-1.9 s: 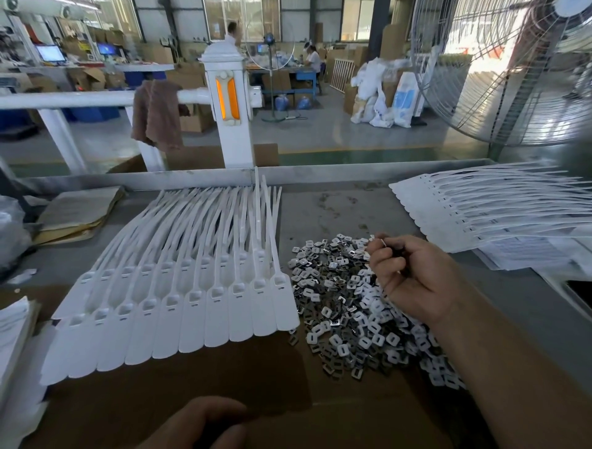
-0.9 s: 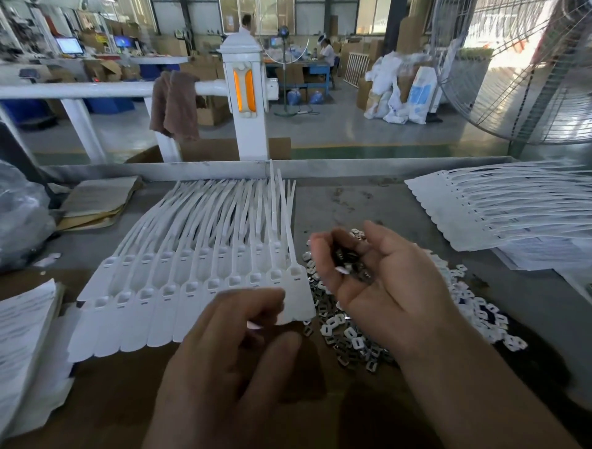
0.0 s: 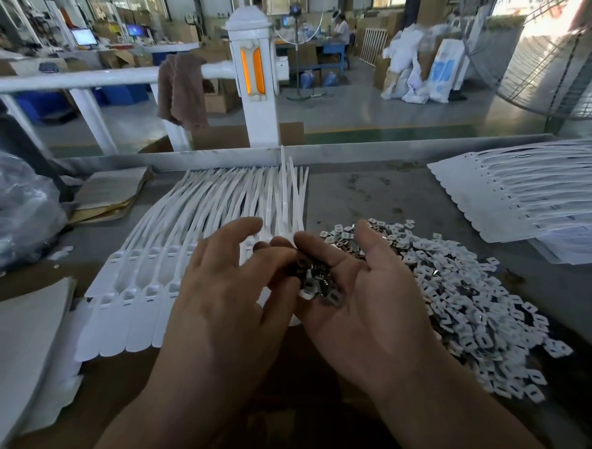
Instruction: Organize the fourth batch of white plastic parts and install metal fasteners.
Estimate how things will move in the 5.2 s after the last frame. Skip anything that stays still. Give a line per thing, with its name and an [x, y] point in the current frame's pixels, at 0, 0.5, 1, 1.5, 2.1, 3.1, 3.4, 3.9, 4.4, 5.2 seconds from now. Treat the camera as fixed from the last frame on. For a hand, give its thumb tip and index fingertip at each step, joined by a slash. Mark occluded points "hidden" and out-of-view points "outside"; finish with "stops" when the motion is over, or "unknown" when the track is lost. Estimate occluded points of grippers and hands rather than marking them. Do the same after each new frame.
handful of metal fasteners: [317, 280] [313, 294] [309, 298] [319, 299] [322, 299] [314, 295] [320, 297] [320, 297] [379, 259] [381, 259]
small square metal fastener: hidden hidden [292, 258] [293, 258] [294, 261] [290, 259] [293, 259] [292, 260] [279, 247] [309, 265]
left hand: [289, 267]/[288, 253] [287, 272]/[296, 269] [279, 250]/[293, 254] [288, 263]/[298, 252] [291, 262]/[302, 258] [292, 265]/[295, 257] [297, 265]/[296, 263] [294, 274]/[296, 262] [282, 251]/[282, 246] [313, 259]/[309, 254]
right hand: [356, 217]/[289, 237] [324, 234]/[280, 248] [288, 250]/[275, 262] [291, 257]/[291, 280] [304, 256]/[288, 281] [293, 251]/[294, 283] [295, 249]/[294, 285] [292, 253]/[294, 282] [363, 228]/[358, 227] [367, 223]/[359, 226]

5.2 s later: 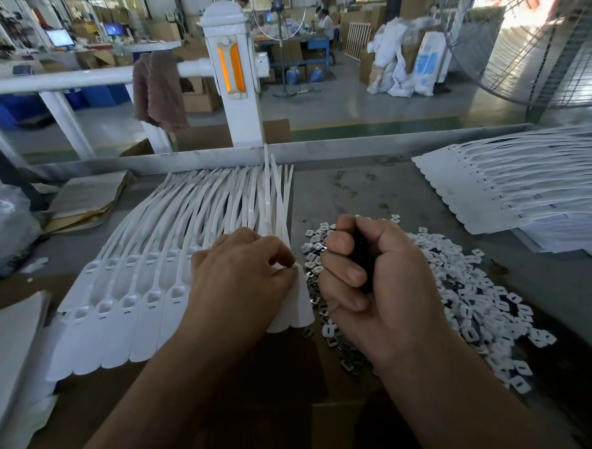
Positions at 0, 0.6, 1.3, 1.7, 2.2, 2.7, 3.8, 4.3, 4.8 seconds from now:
handful of metal fasteners: [364, 257] [352, 264] [332, 276] [330, 277] [325, 280] [326, 282] [324, 283] [353, 266] [356, 264]
small square metal fastener: hidden hidden hidden [312, 253] [303, 248] [304, 235] [289, 248] [262, 272] [269, 271]
left hand: [296, 260]/[293, 255] [258, 263]/[271, 254] [307, 261]/[309, 245] [304, 251]/[311, 255] [296, 244]/[308, 244] [293, 236]/[304, 240] [299, 253]/[291, 244] [261, 275]/[260, 270] [271, 273]/[266, 263]
right hand: [348, 221]/[339, 224] [344, 222]/[328, 225] [342, 215]/[296, 229] [333, 220]/[296, 234] [320, 225]/[287, 234] [300, 236]/[285, 248] [293, 244]/[296, 266] [330, 226]/[319, 235] [333, 221]/[322, 232]

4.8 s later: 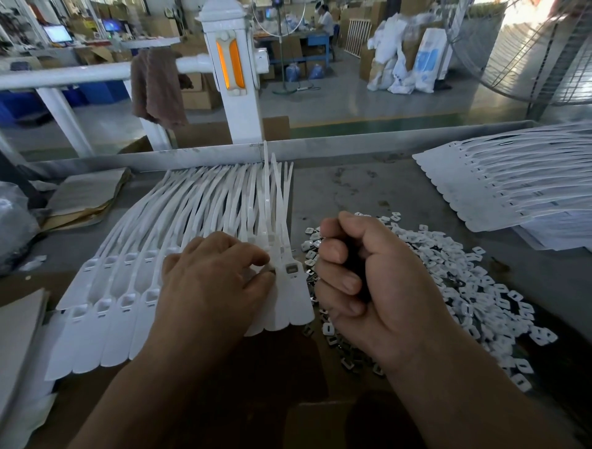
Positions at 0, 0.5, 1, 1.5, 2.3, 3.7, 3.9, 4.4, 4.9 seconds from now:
handful of metal fasteners: [356, 262] [364, 267] [342, 274] [331, 281] [325, 286] [345, 269] stops
small square metal fastener: hidden hidden hidden hidden [292, 245] [249, 274] stops
left hand: [271, 271]/[266, 261] [243, 277]/[256, 265] [334, 284]/[310, 254] [296, 271]/[301, 253] [285, 250]/[288, 243] [251, 278]/[252, 272] [251, 279]/[250, 267] [225, 271]/[236, 257] [227, 345]/[238, 300]
right hand: [333, 219]/[323, 230] [343, 221]/[332, 227] [357, 206]/[305, 225] [352, 212]/[293, 229] [290, 243]/[295, 266] [316, 233]/[308, 242] [322, 229]/[309, 239] [350, 207]/[321, 223] [351, 206]/[325, 224]

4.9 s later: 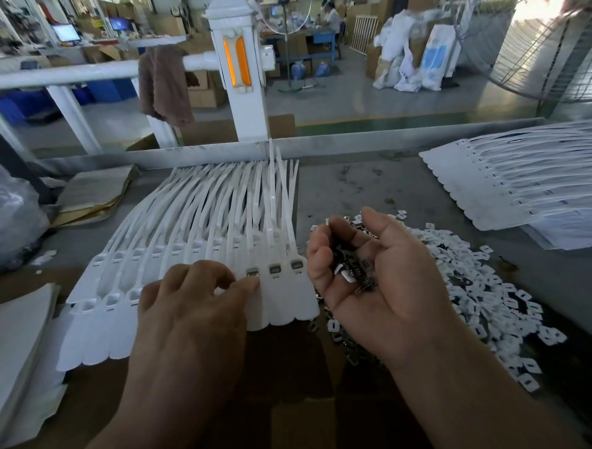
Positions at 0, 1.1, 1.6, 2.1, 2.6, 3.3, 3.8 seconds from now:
handful of metal fasteners: [352, 267] [337, 274] [333, 283] [322, 296] [314, 289] [330, 279] [336, 280]
small square metal fastener: hidden hidden hidden [298, 246] [280, 254] [204, 271] [231, 274]
left hand: [232, 341]/[243, 296] [304, 283]/[285, 249] [309, 273]/[308, 263] [290, 254]/[299, 259] [292, 261]/[288, 247] [202, 281]/[204, 273] [227, 280]/[232, 274]
right hand: [357, 203]/[331, 221] [354, 200]/[292, 226] [349, 208]/[290, 227] [305, 228]/[283, 250] [285, 245]/[283, 270] [305, 237]/[286, 251] [309, 235]/[289, 251]

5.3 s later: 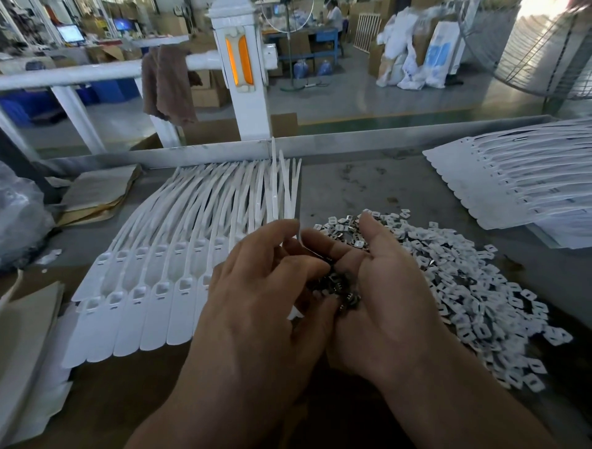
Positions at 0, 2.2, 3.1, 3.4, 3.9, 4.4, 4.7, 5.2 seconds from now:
handful of metal fasteners: [337, 290] [345, 272] [329, 291] [322, 292] [328, 290] [317, 301] [315, 292] [313, 289]
small square metal fastener: hidden hidden hidden hidden hidden [299, 254] [289, 238] [285, 247]
left hand: [335, 299]/[331, 267] [80, 212]/[102, 212] [303, 271]/[305, 272] [287, 266]/[291, 274] [308, 284]/[312, 272] [291, 254]/[306, 255] [281, 242]/[295, 246] [286, 257]/[294, 245]
right hand: [355, 208]/[293, 233] [365, 201]/[316, 223] [338, 209]/[275, 237] [326, 218]/[275, 240] [339, 209]/[275, 236] [297, 238]/[270, 248] [287, 239]/[274, 262] [290, 239]/[286, 276]

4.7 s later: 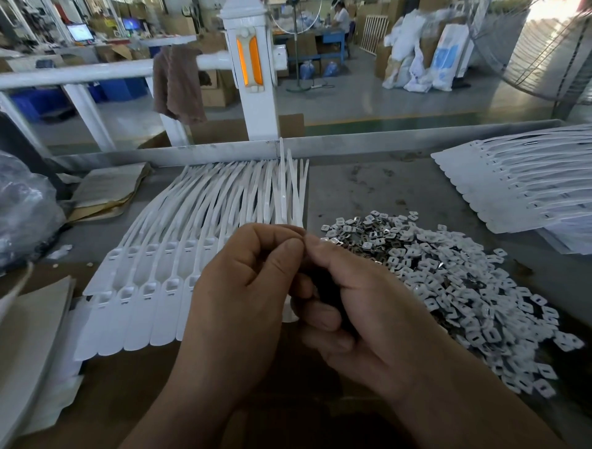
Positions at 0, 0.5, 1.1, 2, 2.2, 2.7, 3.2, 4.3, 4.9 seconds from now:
handful of metal fasteners: [327, 292] [326, 288] [326, 292] [321, 296] [356, 269] [367, 266] [367, 267] [351, 294] [349, 302]
small square metal fastener: [303, 237] [300, 246] [297, 247] [243, 273] [177, 261] [219, 275] stops
left hand: [295, 241]/[309, 245] [300, 256]/[308, 244] [297, 256]/[303, 260] [258, 278]/[245, 274] [176, 272]/[180, 266] [220, 281]/[218, 275] [219, 279]/[219, 268] [343, 286]/[347, 272] [342, 279]/[345, 260]
right hand: [300, 239]/[288, 261] [303, 238]/[300, 275] [299, 240]/[293, 274] [291, 251]/[285, 283] [336, 221]/[325, 243] [349, 217]/[338, 236] [349, 218]/[337, 235] [359, 214]/[291, 233] [342, 224]/[289, 241]

